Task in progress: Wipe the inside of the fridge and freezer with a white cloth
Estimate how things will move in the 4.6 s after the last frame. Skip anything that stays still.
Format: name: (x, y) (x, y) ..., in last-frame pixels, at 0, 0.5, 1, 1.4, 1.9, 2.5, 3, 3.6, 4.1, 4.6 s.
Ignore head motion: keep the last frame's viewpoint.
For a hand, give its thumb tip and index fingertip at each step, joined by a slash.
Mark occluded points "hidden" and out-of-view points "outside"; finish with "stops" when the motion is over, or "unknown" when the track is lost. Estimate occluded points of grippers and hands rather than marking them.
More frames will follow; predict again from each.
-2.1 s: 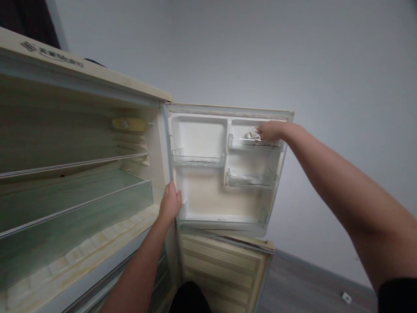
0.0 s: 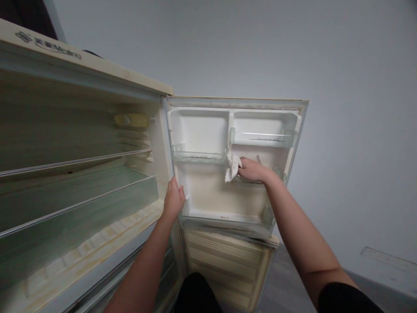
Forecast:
white cloth: (233, 168) (232, 173) (240, 175) (248, 176) (227, 177) (237, 177) (273, 180) (275, 192) (237, 194) (221, 192)
right hand: (235, 169)/(231, 170) (235, 178)/(237, 181) unknown

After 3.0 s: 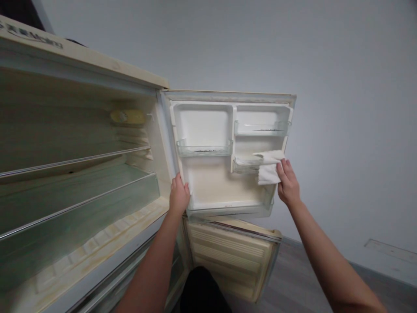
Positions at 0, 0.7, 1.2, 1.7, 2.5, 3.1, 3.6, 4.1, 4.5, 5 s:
white cloth: (270, 168) (273, 177) (239, 182) (223, 182) (208, 199) (197, 210) (213, 209) (249, 210) (241, 205) (194, 212)
right hand: (280, 179)/(275, 164) (267, 171)/(262, 161) (236, 181)/(232, 172) (221, 184)/(216, 179) (180, 209)/(179, 206) (190, 210)/(189, 212) (206, 210)/(213, 215) (245, 220)/(252, 218) (239, 212)/(242, 208) (177, 234)/(172, 222)

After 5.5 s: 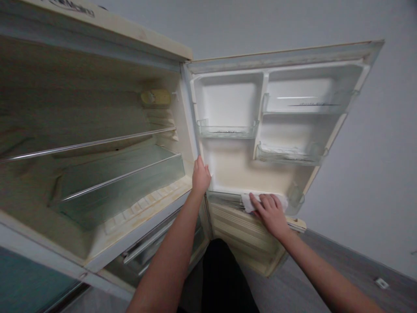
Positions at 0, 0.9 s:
white cloth: (262, 202) (278, 209)
right hand: (258, 208)/(253, 195) (285, 204)/(272, 198)

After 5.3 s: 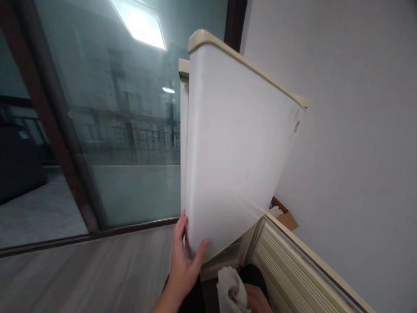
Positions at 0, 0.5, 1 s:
white fridge door with clear shelves: (236, 148) (230, 148) (229, 143)
left hand: (207, 250)/(188, 226) (202, 201)/(176, 184) (246, 266)/(242, 245)

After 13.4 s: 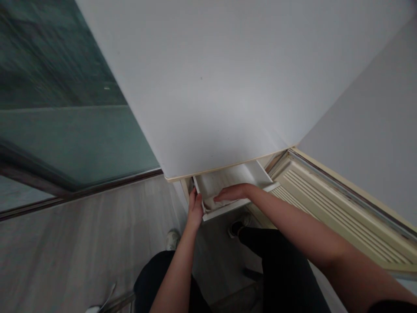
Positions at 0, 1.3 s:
white cloth: (211, 203) (260, 181)
right hand: (213, 202)/(219, 207) (261, 191)/(252, 188)

